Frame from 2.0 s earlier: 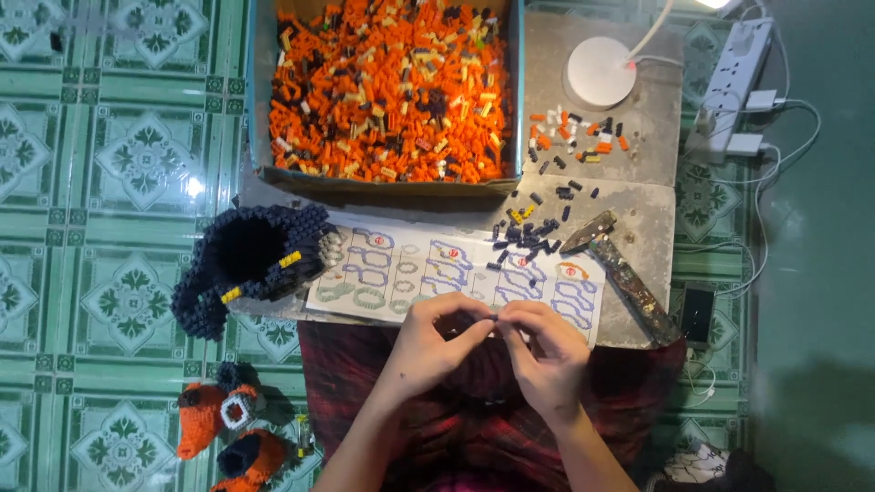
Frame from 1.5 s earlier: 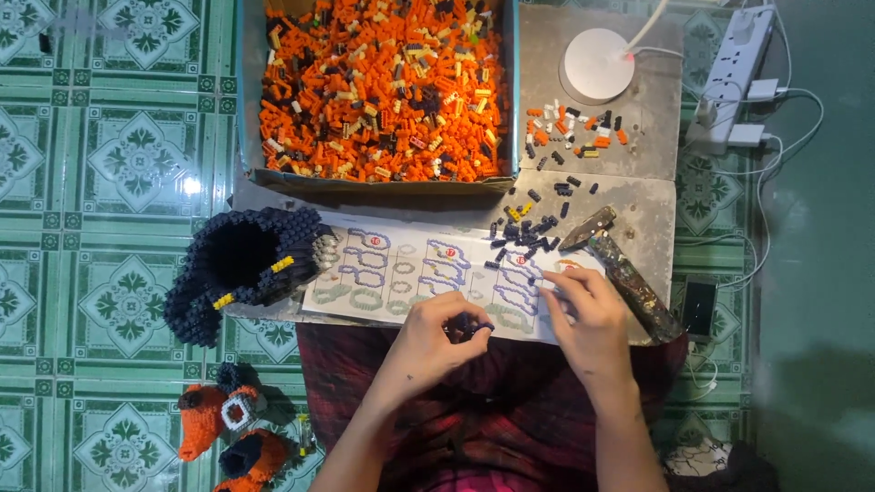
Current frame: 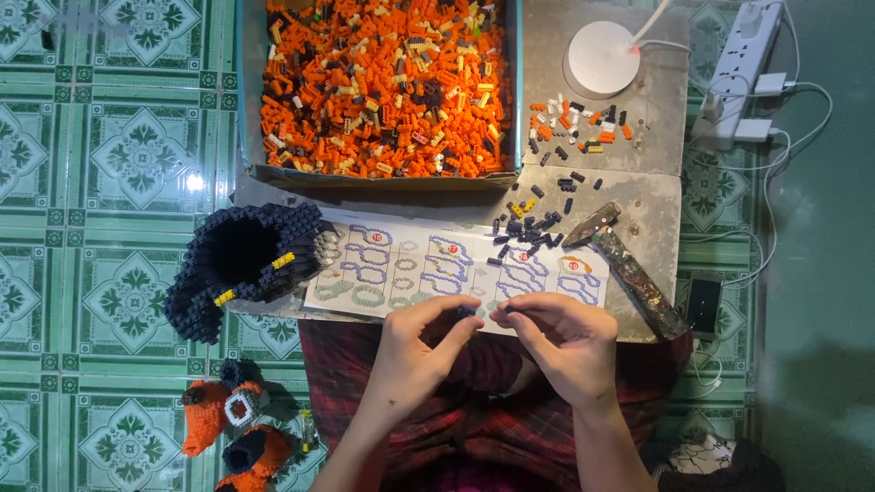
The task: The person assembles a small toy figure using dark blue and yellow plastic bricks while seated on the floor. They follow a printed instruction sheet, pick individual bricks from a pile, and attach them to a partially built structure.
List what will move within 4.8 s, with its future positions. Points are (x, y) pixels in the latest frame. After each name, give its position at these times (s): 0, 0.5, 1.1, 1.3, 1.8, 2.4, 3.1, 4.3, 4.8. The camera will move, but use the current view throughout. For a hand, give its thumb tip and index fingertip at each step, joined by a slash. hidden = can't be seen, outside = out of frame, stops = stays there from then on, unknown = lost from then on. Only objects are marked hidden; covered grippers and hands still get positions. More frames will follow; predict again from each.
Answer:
small dark blue brick assembly: (466, 313) (476, 321) (479, 322) (479, 320) (481, 322) (483, 322) (466, 284) stops
left hand: (476, 330)/(477, 304) (478, 336)/(476, 317) (480, 339)/(480, 316) (481, 338)/(479, 316) (484, 338)/(482, 317) (486, 340)/(485, 315) (467, 282)/(459, 274) (482, 310)/(466, 274) (436, 256)/(441, 253)
right hand: (512, 325)/(514, 305) (508, 330)/(507, 309) (502, 336)/(497, 320) (502, 335)/(498, 321) (499, 340)/(501, 323) (503, 336)/(502, 323) (504, 284)/(498, 278) (508, 290)/(507, 278) (506, 278)/(503, 277)

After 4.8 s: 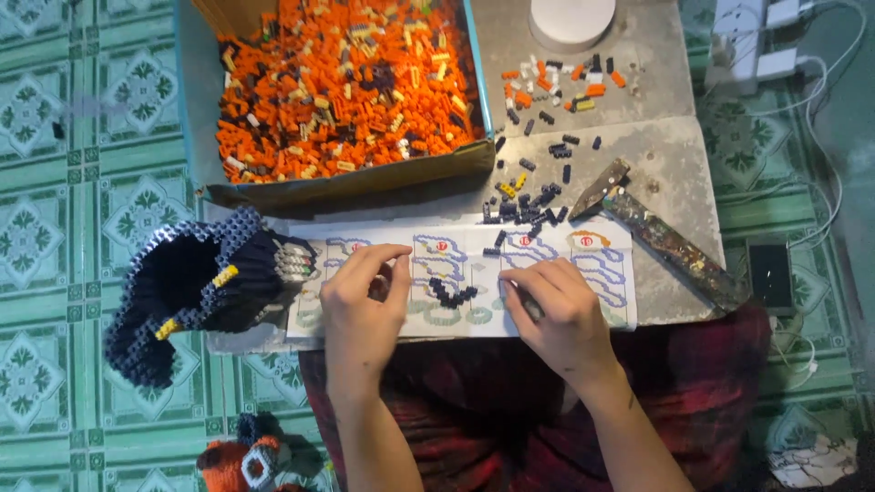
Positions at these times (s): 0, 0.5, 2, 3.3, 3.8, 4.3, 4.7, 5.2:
yellow brick: (507, 190) (507, 190) hidden hidden (477, 285) (473, 286) (474, 282) (473, 290)
left hand: (409, 260)/(415, 256) (456, 301)/(452, 292) (449, 296)/(448, 279) (444, 297)/(437, 276) (410, 284)/(411, 272) (435, 288)/(432, 277) (436, 286)/(434, 275) (435, 287)/(432, 268)
right hand: (507, 278)/(502, 277) (513, 289)/(506, 272) (500, 299)/(494, 284) (477, 297)/(473, 287) (480, 300)/(471, 262) (531, 235)/(522, 216) (490, 301)/(482, 290) (534, 203)/(521, 190)

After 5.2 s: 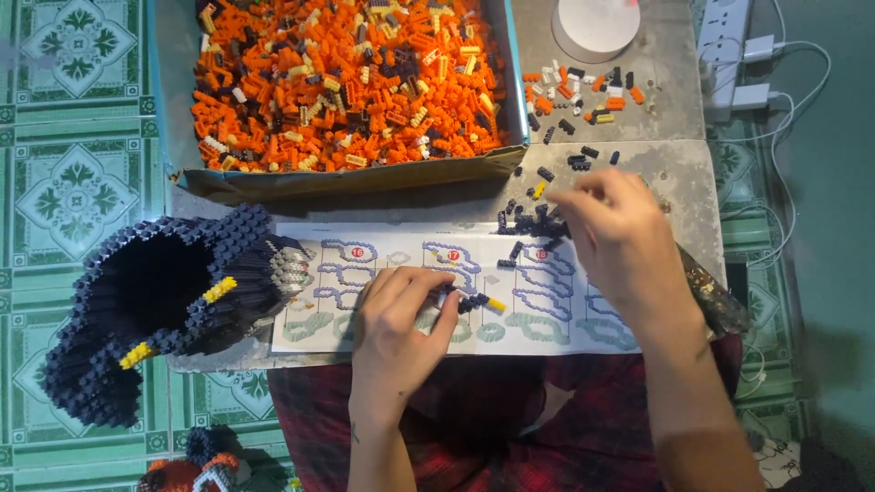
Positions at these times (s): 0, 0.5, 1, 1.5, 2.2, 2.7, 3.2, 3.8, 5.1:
small dark blue brick assembly: (472, 301) (465, 295) (456, 300) (461, 300) (455, 297) (452, 296) (453, 296) (467, 297) (466, 307)
yellow brick: (495, 305) (494, 304) (449, 330) hidden hidden hidden hidden hidden (480, 336)
yellow brick: (539, 190) hidden hidden hidden hidden hidden hidden (481, 292) (448, 269)
right hand: (563, 212)/(552, 197) (551, 192)/(543, 182) (571, 305)/(558, 283) (538, 327)/(518, 307) (530, 328)/(507, 307) (486, 308)/(477, 295) (490, 305)/(478, 296) (496, 322)/(479, 302) (530, 215)/(514, 207)

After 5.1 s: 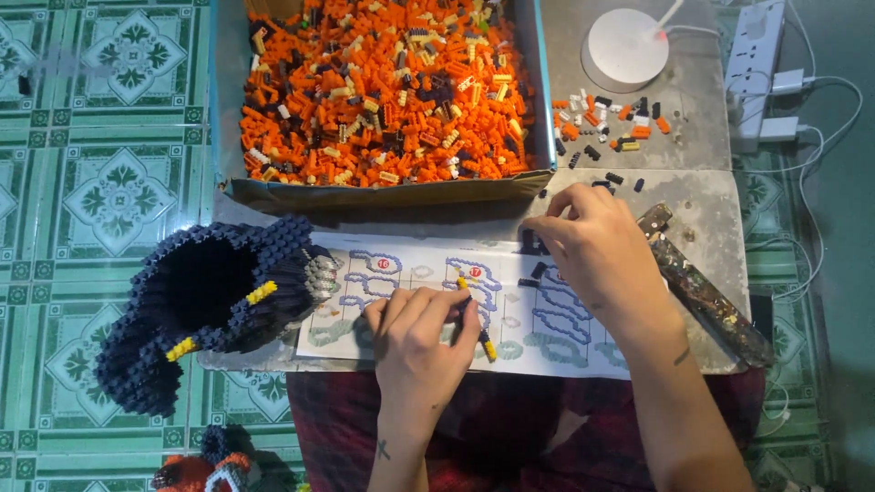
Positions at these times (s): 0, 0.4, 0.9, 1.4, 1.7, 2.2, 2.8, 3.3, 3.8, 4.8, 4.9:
small dark blue brick assembly: (477, 323) (477, 323) (483, 328) (485, 332) (488, 333) (490, 334) (489, 336) (491, 338) (490, 345) (484, 338) (485, 340)
yellow brick: (489, 351) (491, 349) (493, 362) (495, 367) (497, 368) stops
yellow brick: (462, 284) (461, 284) (471, 295) (473, 296) (475, 298) (476, 300) (476, 301) (476, 301) (477, 303) (479, 309) (479, 310)
left hand: (469, 307)/(467, 295) (468, 310)/(466, 294) (476, 321)/(470, 295) (480, 328)/(479, 301) (483, 331)/(481, 307) (483, 333)/(481, 312) (482, 332)/(481, 314) (481, 334)/(480, 315) (482, 334)/(472, 324) (483, 332)/(479, 302) (484, 332)/(480, 302)
right hand: (544, 236)/(528, 228) (541, 233)/(534, 225) (508, 324)/(500, 305) (508, 321)/(503, 307) (506, 314)/(505, 304) (497, 317)/(493, 302) (493, 314)/(491, 301) (494, 312)/(495, 303) (500, 320)/(494, 309) (541, 325)/(516, 302) (531, 322)/(514, 300)

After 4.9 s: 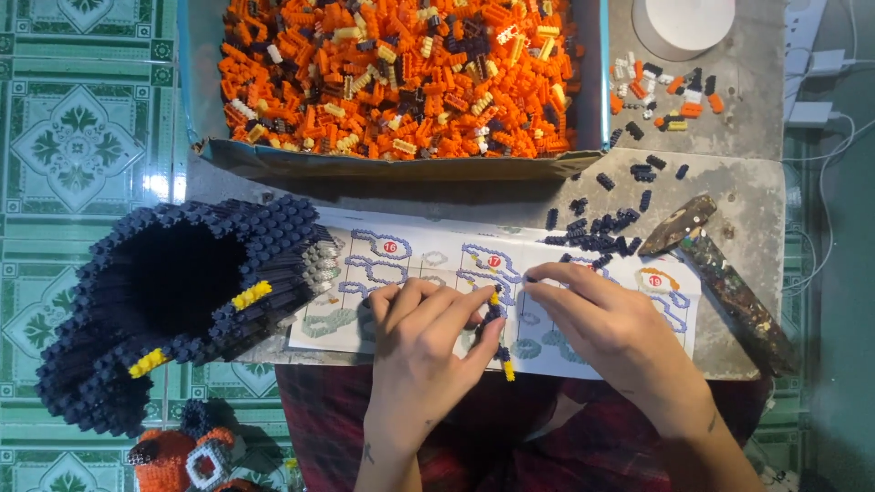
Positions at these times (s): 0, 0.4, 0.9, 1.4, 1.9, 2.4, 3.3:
small dark blue brick assembly: (498, 332) (500, 332) (499, 332) (503, 337) (501, 350) (508, 344) (511, 358)
yellow brick: (509, 370) (506, 375) (505, 376) (506, 375) (507, 378) (508, 383) (512, 392)
dark blue brick: (530, 279) (510, 286) (505, 285) (504, 283) (503, 279) (514, 294) hidden
left hand: (497, 322)/(495, 289) (498, 329)/(496, 294) (500, 328)/(497, 292) (497, 331)/(498, 292) (500, 329)/(499, 296) (504, 331)/(501, 302) (501, 344)/(500, 316)
right hand: (548, 312)/(532, 289) (524, 304)/(522, 294) (522, 303)/(518, 292) (529, 322)/(517, 297) (523, 319)/(510, 285) (515, 304)/(514, 305) (521, 336)/(521, 318)

